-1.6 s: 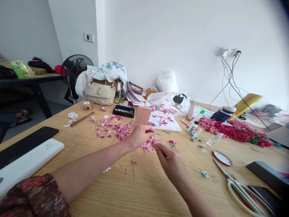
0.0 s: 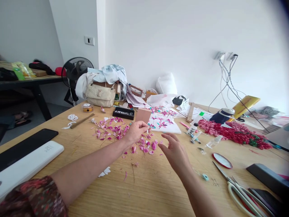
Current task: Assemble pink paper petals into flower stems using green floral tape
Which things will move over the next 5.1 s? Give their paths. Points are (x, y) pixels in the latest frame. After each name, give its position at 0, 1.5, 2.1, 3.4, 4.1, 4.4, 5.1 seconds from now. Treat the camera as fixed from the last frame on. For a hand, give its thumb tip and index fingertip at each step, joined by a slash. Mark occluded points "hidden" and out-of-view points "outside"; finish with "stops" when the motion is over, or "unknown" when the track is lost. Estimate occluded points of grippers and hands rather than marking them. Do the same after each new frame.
small flower stem with green leaf and pale petal: (149, 127) (151, 130) (151, 130) (153, 135) (157, 141) (155, 132) (156, 134)
left hand: (150, 128)/(150, 130) (151, 131)/(152, 132) (152, 131)/(151, 133) (152, 136)/(152, 138) (154, 140)/(155, 142) (156, 133)/(155, 134) (156, 135)/(155, 136)
right hand: (159, 143)/(159, 138) (154, 130)/(153, 133) (153, 130)/(153, 133) (157, 141)/(156, 147) (163, 139)/(159, 142) (160, 141)/(157, 144) (159, 148)/(155, 150)

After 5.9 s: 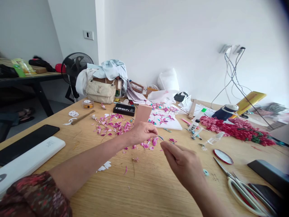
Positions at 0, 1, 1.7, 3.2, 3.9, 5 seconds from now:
small flower stem with green leaf and pale petal: (159, 136) (162, 137) (157, 132) (159, 134) (148, 122) (151, 124)
left hand: (158, 136)/(158, 138) (162, 138)/(162, 140) (156, 131)/(155, 133) (159, 134)/(159, 136) (149, 123)/(149, 125) (150, 125)/(151, 126)
right hand: (164, 147)/(160, 149) (163, 134)/(159, 137) (163, 144)/(164, 150) (160, 134)/(158, 138) (159, 138)/(154, 135) (153, 124)/(152, 128)

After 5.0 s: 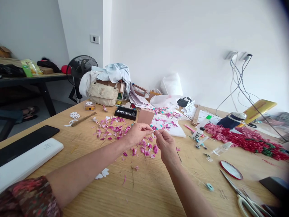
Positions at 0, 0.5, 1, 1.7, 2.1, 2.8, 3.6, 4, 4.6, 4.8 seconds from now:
small flower stem with green leaf and pale petal: (154, 131) (156, 133) (155, 134) (155, 135) (155, 136) (152, 137) stops
left hand: (153, 132)/(153, 132) (155, 135)/(156, 135) (153, 134)/(156, 135) (156, 135)/(155, 135) (158, 136)/(156, 136) (155, 138)/(152, 137) stops
right hand: (155, 131)/(155, 135) (159, 132)/(158, 136) (158, 133)/(156, 137) (157, 134)/(156, 138) (157, 134)/(155, 137) (154, 136)/(151, 138) stops

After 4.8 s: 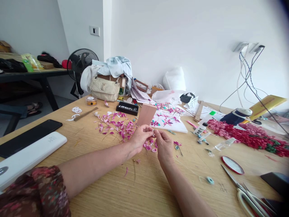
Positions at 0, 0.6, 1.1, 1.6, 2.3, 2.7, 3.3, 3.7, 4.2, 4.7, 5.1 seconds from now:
left hand: (155, 132)/(153, 131) (155, 132)/(152, 132) (156, 131)/(153, 132) (155, 130)/(152, 133) (154, 132)/(153, 132) (154, 131)/(153, 133) (154, 133)/(153, 134) (153, 132)/(153, 133) (147, 127)/(149, 130) (149, 130)/(150, 134) (153, 137)/(154, 140)
right hand: (155, 131)/(152, 133) (155, 131)/(152, 134) (156, 131)/(152, 134) (155, 131)/(152, 134) (155, 131)/(153, 134) (155, 131)/(153, 134) (154, 132)/(152, 135) (154, 131)/(152, 134) (147, 133)/(150, 137) (151, 138)/(156, 135) (158, 133)/(158, 138)

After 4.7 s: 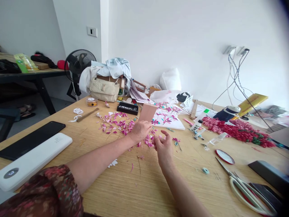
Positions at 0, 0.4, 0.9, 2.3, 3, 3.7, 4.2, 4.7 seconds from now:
small flower stem with green leaf and pale petal: (153, 128) (157, 131) (155, 126) (158, 127) (159, 128) (159, 128) (163, 135) (164, 133)
left hand: (151, 128)/(152, 132) (155, 135)/(156, 137) (155, 126)/(155, 128) (158, 128)/(158, 130) (158, 129)/(158, 131) (158, 128)/(158, 130) (161, 134)/(161, 136) (164, 133)/(163, 134)
right hand: (153, 135)/(157, 132) (160, 130)/(160, 135) (156, 138)/(156, 144) (159, 141)/(159, 147) (160, 141)/(158, 146) (159, 139)/(157, 144) (168, 126)/(166, 130) (168, 123)/(166, 126)

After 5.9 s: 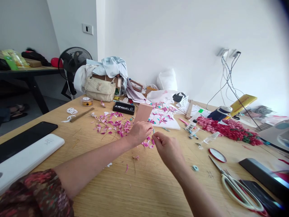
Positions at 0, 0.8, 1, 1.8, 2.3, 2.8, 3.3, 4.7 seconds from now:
small flower stem with green leaf and pale petal: (153, 129) (154, 129) (159, 135) (160, 135) (154, 130) (157, 128) (162, 137) (162, 138)
left hand: (151, 129)/(153, 133) (152, 130)/(154, 134) (157, 134)/(158, 135) (158, 133)/(159, 135) (152, 130)/(154, 133) (156, 129)/(156, 130) (160, 136)/(161, 137) (160, 136)/(161, 138)
right hand: (154, 136)/(154, 142) (155, 136)/(154, 142) (164, 124)/(162, 128) (165, 124)/(163, 128) (154, 139)/(153, 145) (154, 137)/(152, 143) (165, 124)/(163, 128) (166, 127)/(164, 130)

